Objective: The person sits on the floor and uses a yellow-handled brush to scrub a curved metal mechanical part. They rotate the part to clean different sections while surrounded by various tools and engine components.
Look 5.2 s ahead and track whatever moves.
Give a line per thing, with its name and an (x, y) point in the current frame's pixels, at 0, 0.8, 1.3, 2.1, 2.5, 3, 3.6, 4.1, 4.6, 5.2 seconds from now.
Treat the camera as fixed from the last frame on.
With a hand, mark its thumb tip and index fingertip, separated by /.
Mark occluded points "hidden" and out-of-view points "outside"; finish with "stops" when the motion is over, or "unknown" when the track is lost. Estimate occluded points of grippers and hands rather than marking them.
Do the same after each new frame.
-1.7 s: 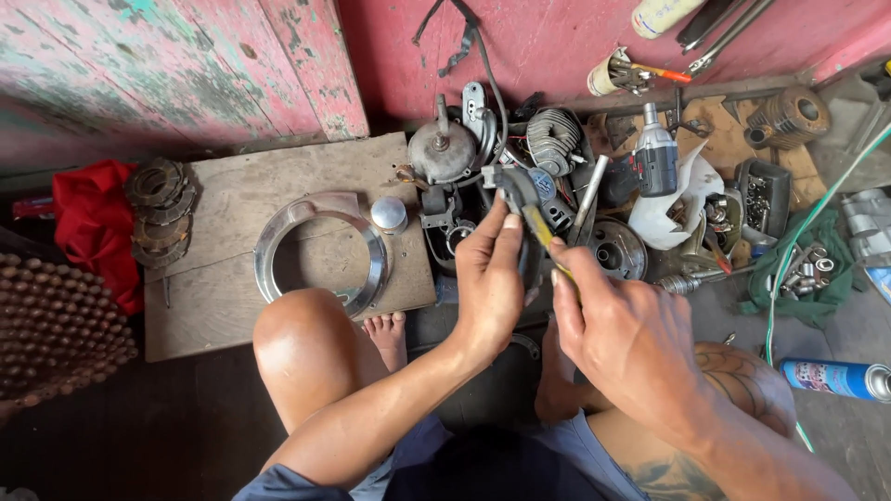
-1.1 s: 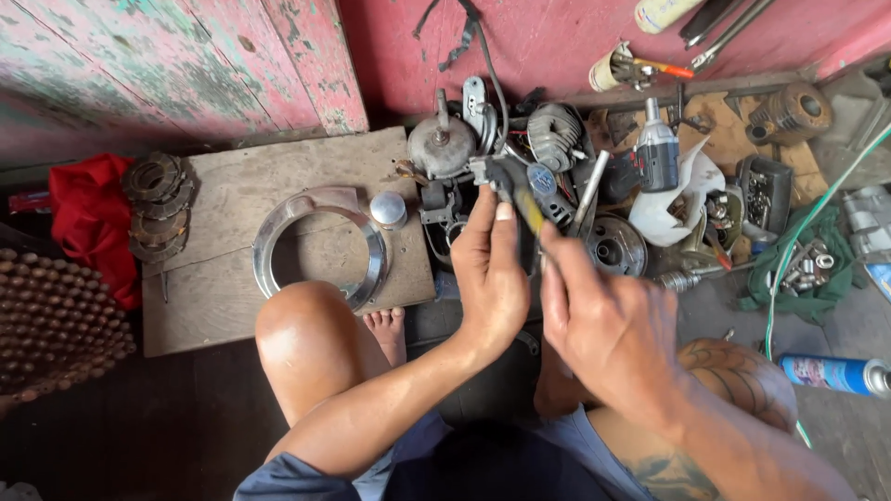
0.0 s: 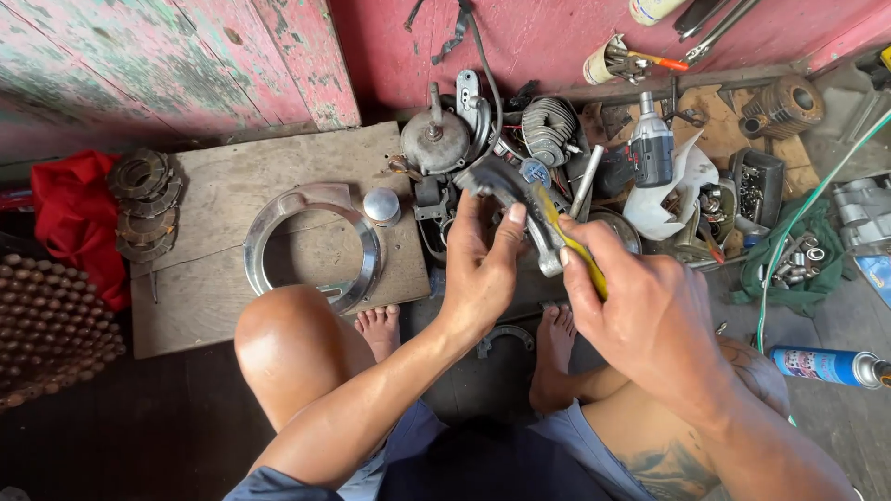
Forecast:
curved metal brake shoe: (521, 199) (496, 226) (500, 238) (550, 257) (553, 263) (508, 232) (494, 255) (492, 258) (509, 249) (517, 246)
yellow-handled wire brush: (557, 223) (577, 269) (572, 270) (576, 262) (570, 257) (591, 273) (579, 277) (592, 277) (578, 280) (595, 269)
left hand: (516, 209)/(516, 196) (504, 239)/(490, 219) (512, 252)/(497, 227) (542, 265)/(543, 241) (553, 273)/(554, 251) (515, 245)/(506, 220) (520, 270)/(475, 256) (503, 273)/(477, 262) (518, 275)/(491, 262) (530, 268)/(507, 245)
right hand: (572, 262)/(566, 232) (605, 307)/(590, 273) (614, 296)/(594, 282) (627, 285)/(601, 271) (611, 279)/(595, 266) (623, 301)/(603, 275) (617, 297)/(599, 282) (627, 295)/(610, 283) (605, 298)/(591, 284) (620, 295)/(604, 277)

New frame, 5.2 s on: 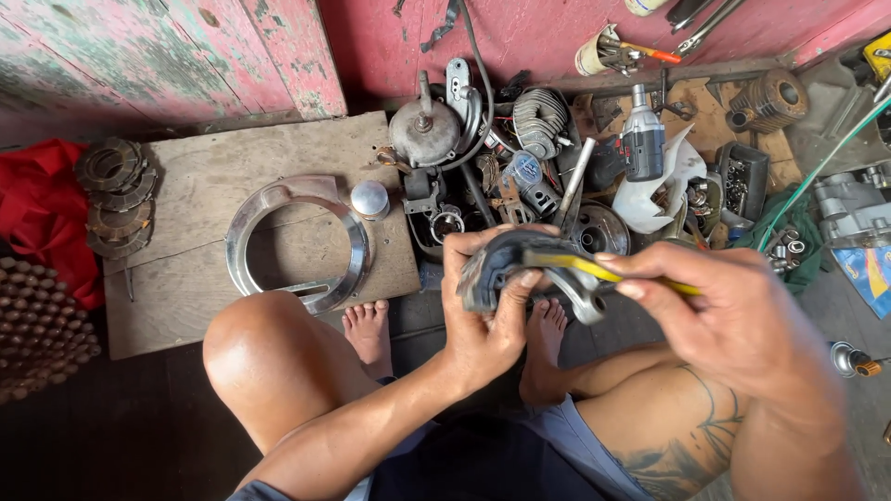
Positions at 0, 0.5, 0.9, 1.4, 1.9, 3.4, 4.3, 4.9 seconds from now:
curved metal brake shoe: (518, 248) (534, 250) (508, 255) (500, 265) (506, 243) (538, 261) (510, 210) (502, 221)
yellow-handled wire brush: (596, 270) (565, 274) (605, 281) (585, 284) (664, 248) (625, 224) (614, 226) (576, 244)
left hand: (532, 271)/(507, 246) (537, 270)/(521, 238) (480, 259)/(504, 235) (475, 261)/(525, 230) (475, 254)/(498, 229) (566, 307)/(559, 282) (530, 252)/(501, 216) (519, 259)/(488, 223)
right hand: (621, 296)/(604, 278) (589, 286)/(574, 268) (635, 307)/(616, 289) (615, 306)/(610, 292) (684, 274)/(669, 246) (615, 252)/(615, 207) (613, 265)/(616, 230) (599, 271)/(593, 244)

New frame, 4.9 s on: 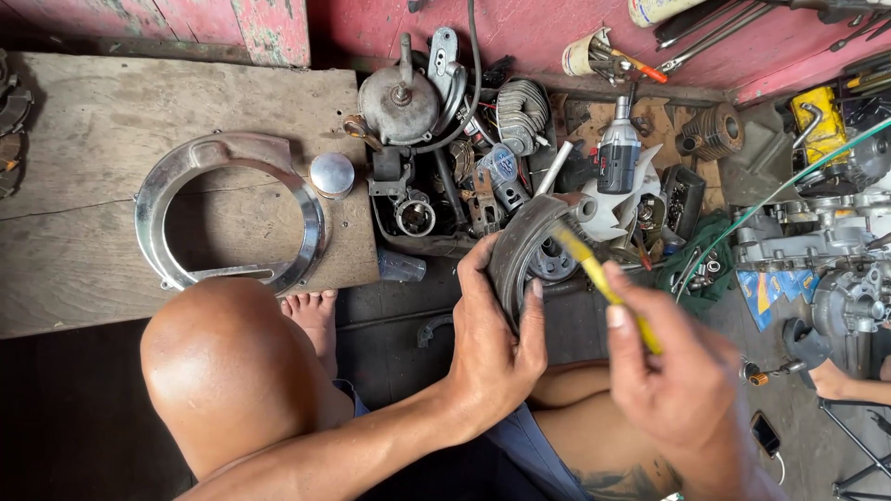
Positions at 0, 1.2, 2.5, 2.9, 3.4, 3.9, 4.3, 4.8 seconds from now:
curved metal brake shoe: (521, 239) (544, 251) (594, 289) (601, 304) (583, 293) (556, 283) (550, 270) (553, 267)
yellow-handled wire brush: (599, 277) (689, 234) (626, 322) (591, 317) (583, 316) (562, 313) (559, 305) (557, 312)
left hand: (537, 288)/(501, 238) (558, 298)/(525, 254) (576, 274)/(590, 261) (567, 293)/(583, 281) (532, 279)/(553, 250) (508, 265)/(528, 238) (512, 264)/(517, 220) (519, 270)/(524, 224)
right hand: (623, 311)/(618, 280) (678, 267)/(688, 212) (640, 369)/(641, 311) (613, 377)/(606, 339) (597, 371)/(592, 323) (572, 361)/(565, 317) (575, 356)/(565, 318) (568, 350)/(562, 312)

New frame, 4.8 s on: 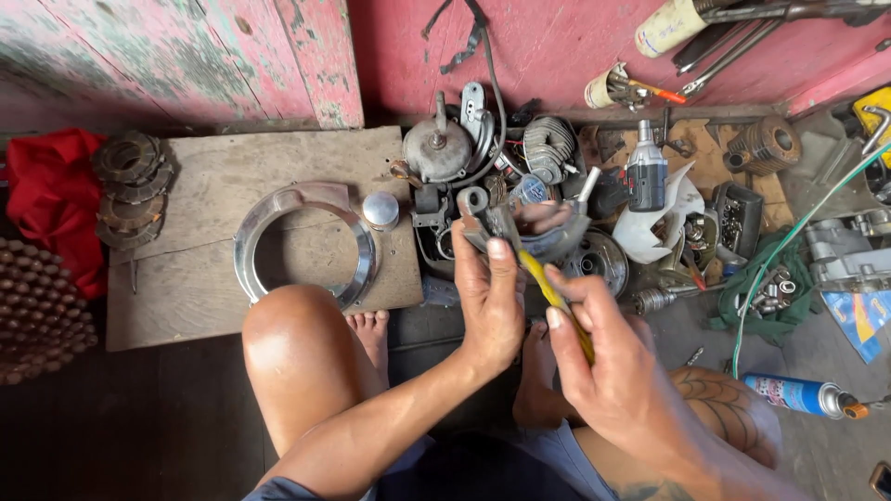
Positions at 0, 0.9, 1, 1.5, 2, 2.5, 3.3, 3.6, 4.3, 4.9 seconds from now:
curved metal brake shoe: (532, 244) (518, 249) (515, 246) (517, 246) (539, 255) (541, 260) (526, 245) (524, 237) stops
yellow-handled wire brush: (546, 287) (557, 282) (557, 281) (585, 278) (552, 279) (548, 280) (555, 276) (545, 267) stops
left hand: (501, 245)/(510, 213) (499, 242)/(489, 195) (491, 236)/(496, 198) (488, 243)/(510, 207) (522, 258)/(531, 234) (518, 251)/(522, 241) (518, 240)/(518, 219) (524, 244)/(522, 239) (523, 242)/(519, 249) (524, 242)/(515, 224)
right hand: (556, 317)/(552, 287) (574, 329)/(559, 274) (580, 328)/(562, 274) (620, 319)/(591, 321) (574, 322)/(560, 332) (563, 312)/(550, 341) (568, 313)/(564, 348) (553, 301)/(541, 332) (550, 298)/(537, 330) (555, 297)/(545, 332)

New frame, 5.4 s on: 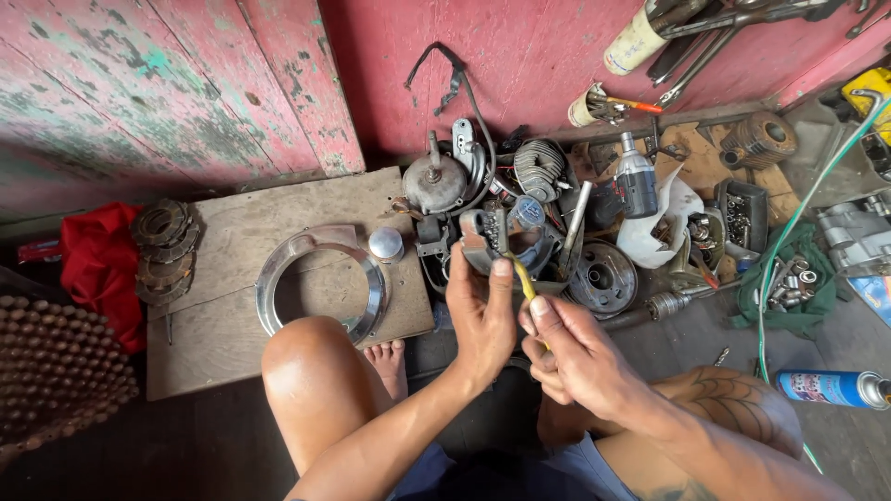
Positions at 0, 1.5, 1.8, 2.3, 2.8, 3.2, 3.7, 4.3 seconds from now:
curved metal brake shoe: (498, 253) (504, 259) (504, 265) (495, 261) (499, 257) (511, 263) (529, 274) (526, 264)
yellow-handled wire brush: (523, 278) (523, 276) (528, 285) (526, 283) (526, 283) (535, 276) (548, 297) (554, 291)
left hand: (499, 258)/(498, 252) (500, 258)/(496, 231) (488, 257)/(483, 228) (487, 254)/(488, 228) (497, 263)/(503, 250) (504, 267)/(508, 264) (490, 271)/(513, 236) (509, 270)/(519, 243)
right hand: (535, 300)/(533, 336) (536, 302)/(552, 337) (544, 315)/(563, 349) (540, 311)/(561, 353) (541, 312)/(549, 348) (548, 293)/(544, 336) (572, 329)/(570, 371) (568, 320)/(587, 361)

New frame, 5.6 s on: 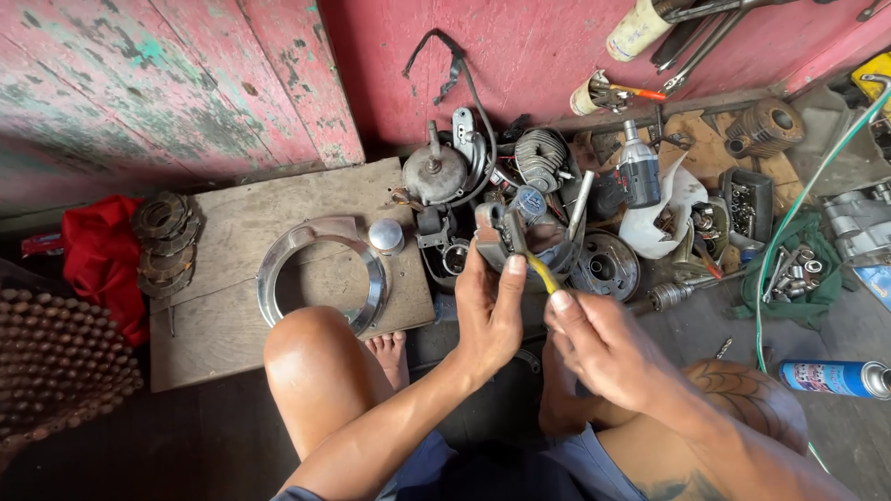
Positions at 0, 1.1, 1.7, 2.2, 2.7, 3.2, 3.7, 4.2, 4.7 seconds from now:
curved metal brake shoe: (518, 250) (539, 276) (539, 286) (506, 244) (487, 242) (494, 235) (503, 236) (508, 245) (483, 249)
yellow-handled wire brush: (543, 274) (674, 249) (646, 264) (544, 267) (526, 277) (527, 272) (547, 273) (545, 264) (530, 291)
left hand: (521, 259)/(527, 230) (502, 253)/(519, 232) (497, 246)/(522, 222) (486, 250)/(488, 196) (487, 256)/(477, 202) (496, 256)/(476, 211) (495, 253)/(486, 198) (498, 255)/(493, 208) (469, 245)/(463, 188)
right hand: (558, 296)/(570, 340) (706, 290)/(654, 329) (667, 310)/(633, 315) (558, 309)/(560, 349) (546, 305)/(546, 347) (542, 300)/(534, 343) (560, 304)/(580, 347) (562, 292)/(578, 349) (551, 317)/(575, 365)

